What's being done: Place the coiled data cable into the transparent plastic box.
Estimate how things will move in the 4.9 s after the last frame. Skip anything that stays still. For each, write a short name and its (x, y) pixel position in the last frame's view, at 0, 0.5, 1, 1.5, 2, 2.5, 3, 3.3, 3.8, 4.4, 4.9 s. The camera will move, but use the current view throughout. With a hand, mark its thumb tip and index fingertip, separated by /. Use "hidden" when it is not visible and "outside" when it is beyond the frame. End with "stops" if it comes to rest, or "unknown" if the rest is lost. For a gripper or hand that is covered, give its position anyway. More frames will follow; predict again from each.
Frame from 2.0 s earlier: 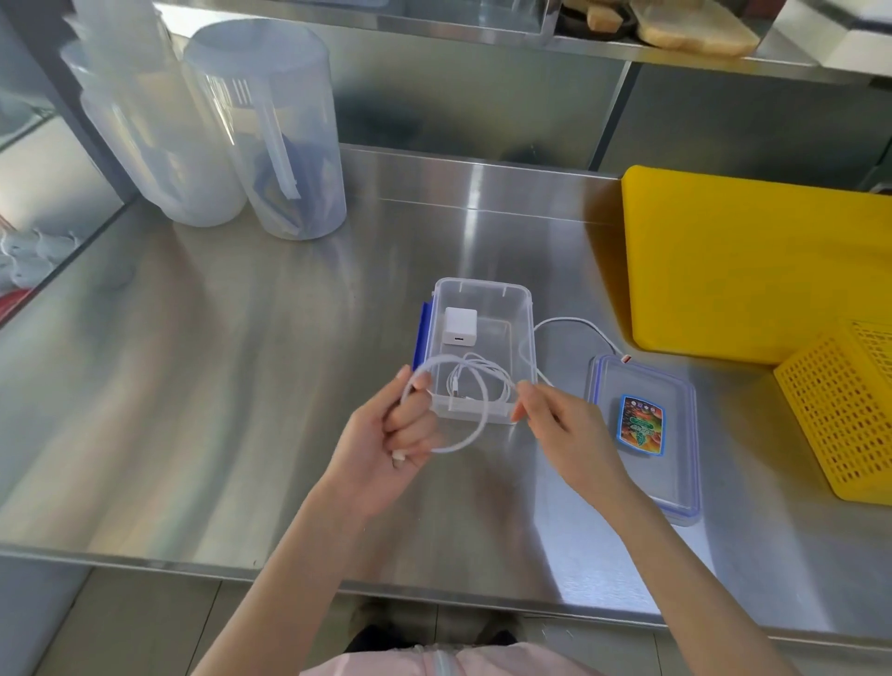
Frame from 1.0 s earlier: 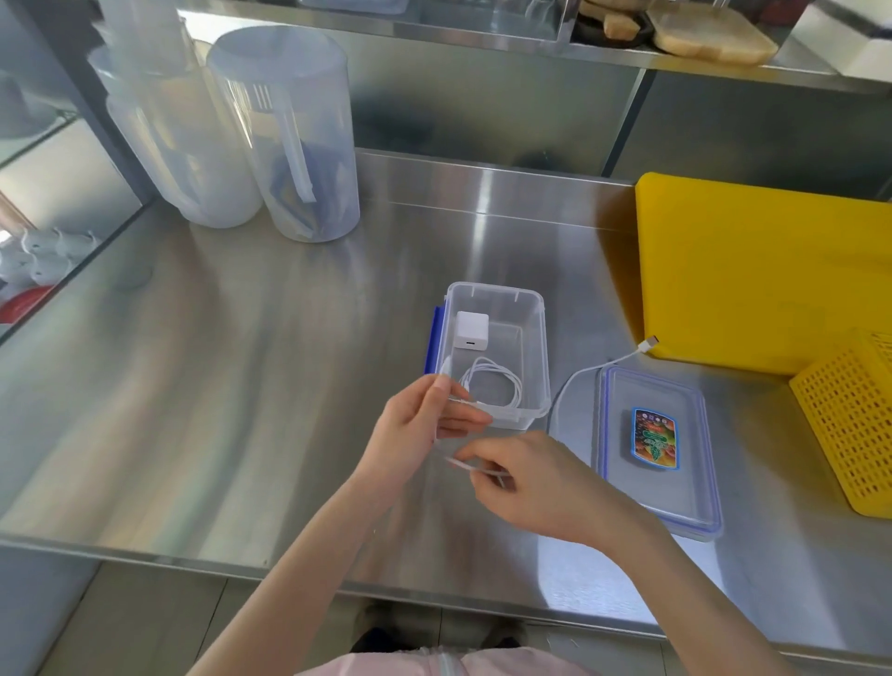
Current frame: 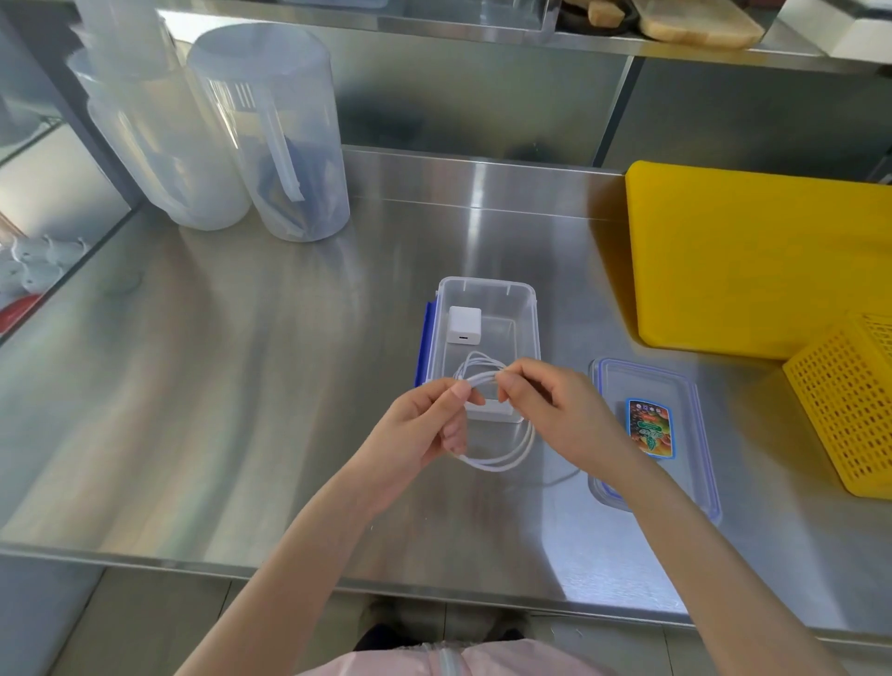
white data cable: (492, 422) (459, 387) (481, 403) (486, 391) (445, 371) (418, 337) (456, 339) (454, 341) (491, 345) (519, 353) (599, 358)
left hand: (469, 382)/(483, 408) (424, 348)/(444, 372) (460, 349)/(472, 382) (449, 335)/(469, 363) (364, 320)/(385, 342) (347, 306)/(363, 326) (397, 325)/(417, 354) (402, 327)/(424, 359) (439, 335)/(463, 360) (485, 346)/(501, 363) (564, 352)/(582, 371)
right hand: (495, 372)/(499, 404) (532, 380)/(527, 389) (519, 363)/(492, 372) (477, 397)/(470, 371) (564, 353)/(540, 346) (501, 387)/(484, 396) (506, 348)/(489, 343) (504, 352)/(478, 353) (504, 370)/(513, 338) (549, 365)/(541, 334) (629, 367)/(623, 336)

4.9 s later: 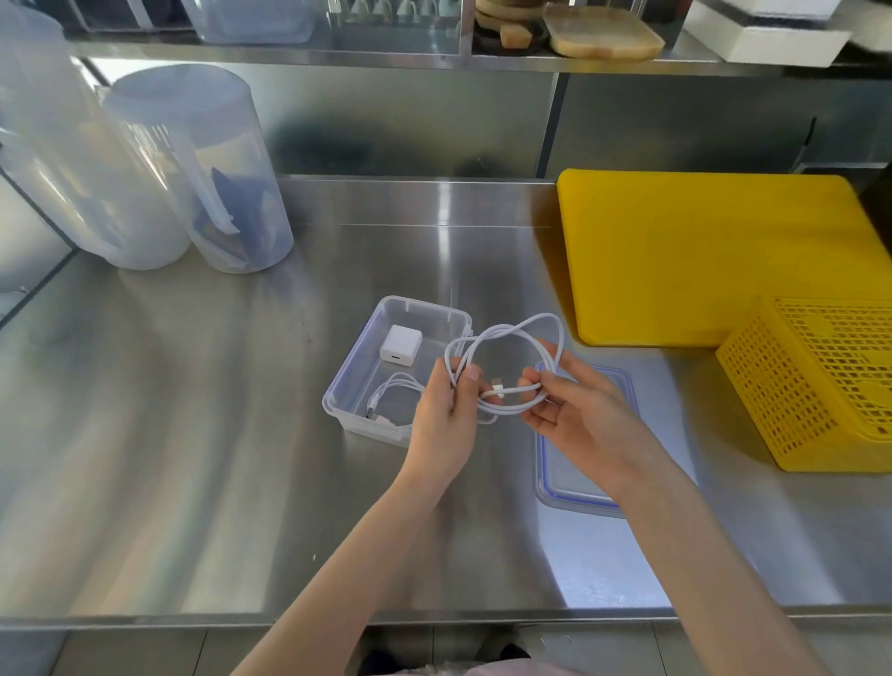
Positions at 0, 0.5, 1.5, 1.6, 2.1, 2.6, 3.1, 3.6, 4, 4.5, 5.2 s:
white data cable: (505, 365) (572, 324) (399, 309) (400, 306) (401, 322) (390, 301) (360, 281) (370, 226) (405, 203) (442, 266) (427, 282)
left hand: (472, 362)/(486, 380) (549, 308)/(562, 326) (341, 239)/(357, 280) (356, 241)/(366, 284) (380, 250)/(374, 288) (327, 242)/(351, 265) (303, 236)/(329, 248) (319, 187)/(344, 193) (377, 215)/(392, 245) (432, 271)/(422, 264) (410, 264)/(397, 280)
right hand: (535, 371)/(526, 342) (544, 353)/(532, 334) (434, 367)/(418, 342) (422, 306)/(412, 289) (396, 282)/(378, 282) (423, 295)/(401, 294) (371, 339)/(368, 362) (412, 276)/(399, 295) (443, 239)/(429, 249) (450, 262)/(454, 253) (410, 293)/(400, 295)

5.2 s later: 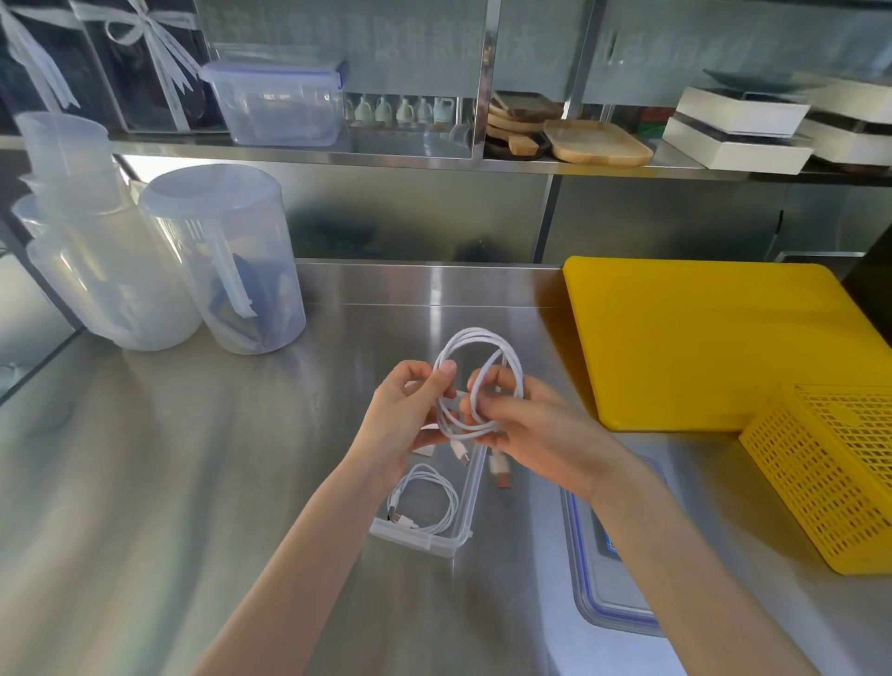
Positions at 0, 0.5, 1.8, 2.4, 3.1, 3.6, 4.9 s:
white data cable: (478, 385) (488, 410) (483, 457) (499, 453) (502, 467) (487, 494) (473, 490)
left hand: (456, 364)/(443, 380) (486, 392)/(481, 404) (426, 385)/(432, 402) (483, 409)/(489, 467) (480, 413)/(463, 470) (424, 363)/(468, 375) (472, 362)/(477, 447)
right hand: (462, 397)/(457, 402) (456, 437)/(443, 430) (489, 405)/(488, 441) (504, 388)/(500, 399) (500, 392)/(505, 402) (473, 434)/(477, 445) (469, 438)/(460, 420)

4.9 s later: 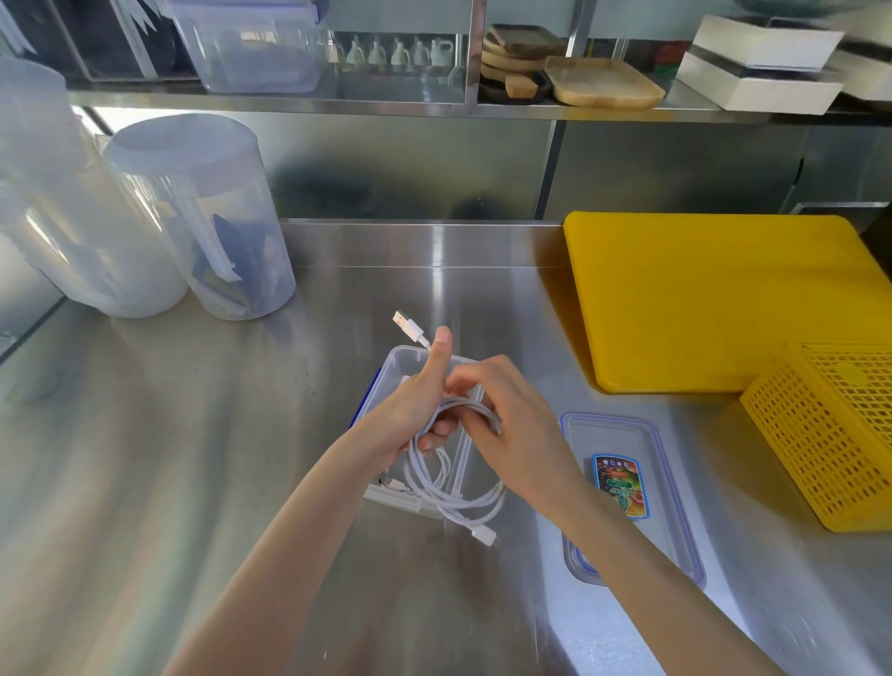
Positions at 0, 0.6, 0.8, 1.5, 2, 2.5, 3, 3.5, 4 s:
white data cable: (456, 457) (463, 446) (458, 441) (450, 433) (412, 433) (414, 447) (414, 456) (424, 451) (426, 452)
left hand: (455, 325)/(460, 413) (461, 379)/(466, 387) (456, 368)/(461, 383) (435, 372)/(441, 387) (391, 403)/(398, 399) (391, 424)/(391, 417) (396, 434)/(399, 425) (422, 419)/(423, 403) (533, 452)/(530, 413)
right hand: (453, 404)/(442, 386) (472, 395)/(463, 366) (472, 391)/(462, 386) (463, 412)/(457, 395) (432, 409)/(426, 396) (438, 432)/(434, 431) (442, 425)/(431, 412) (453, 423)/(435, 404) (588, 477)/(584, 438)

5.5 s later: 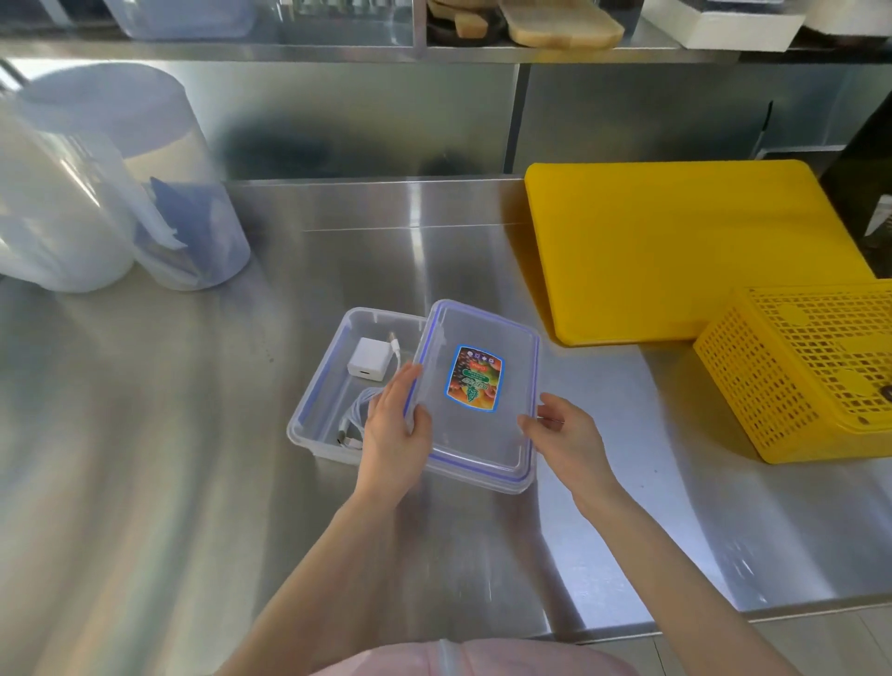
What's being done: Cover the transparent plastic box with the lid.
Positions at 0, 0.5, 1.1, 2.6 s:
transparent plastic box: (361, 386) (361, 386) (371, 392) (381, 388)
clear lid with blue rim and sticker: (474, 389) (385, 368) (375, 377) (389, 374)
left hand: (410, 404)/(414, 357) (315, 389)/(323, 348) (309, 397)/(318, 363) (343, 406)/(328, 391)
right hand: (517, 415)/(515, 396) (423, 389)/(421, 373) (406, 396)/(418, 377) (430, 378)/(436, 360)

